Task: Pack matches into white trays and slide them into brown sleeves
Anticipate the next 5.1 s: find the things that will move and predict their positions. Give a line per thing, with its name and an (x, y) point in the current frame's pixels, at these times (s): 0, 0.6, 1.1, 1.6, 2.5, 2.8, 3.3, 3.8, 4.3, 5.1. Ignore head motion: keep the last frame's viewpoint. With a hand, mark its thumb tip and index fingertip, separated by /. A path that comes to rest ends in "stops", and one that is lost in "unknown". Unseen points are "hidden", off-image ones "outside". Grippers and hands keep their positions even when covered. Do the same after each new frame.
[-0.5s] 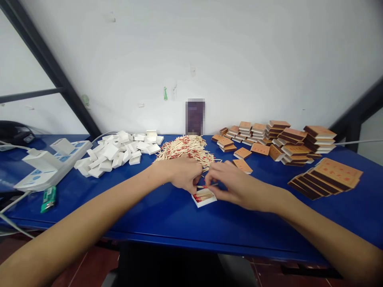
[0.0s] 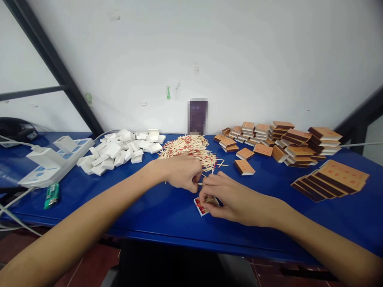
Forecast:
white tray with matches: (205, 205) (207, 202) (206, 197) (206, 197) (206, 197) (206, 198) (207, 199) (208, 195) stops
brown matchbox sleeve: (244, 167) (244, 167) (244, 167) (244, 167) (244, 167) (244, 167) (244, 167) (243, 168) (243, 191) (231, 196)
left hand: (194, 187)/(189, 187) (198, 205)/(198, 206) (203, 195)/(199, 190) (199, 207)/(199, 190) (204, 210)/(203, 191) (204, 213)/(192, 196) (204, 211)/(197, 196) (204, 203)/(211, 193) (203, 200)/(216, 191) (201, 197)/(216, 195)
right hand: (207, 206)/(209, 209) (213, 211)/(215, 196) (212, 210)/(214, 193) (218, 198)/(220, 201) (212, 203)/(211, 195) (213, 209)/(210, 198) (214, 209)/(202, 199) (242, 161)/(249, 163) (250, 197)/(247, 186) (235, 205)/(229, 196)

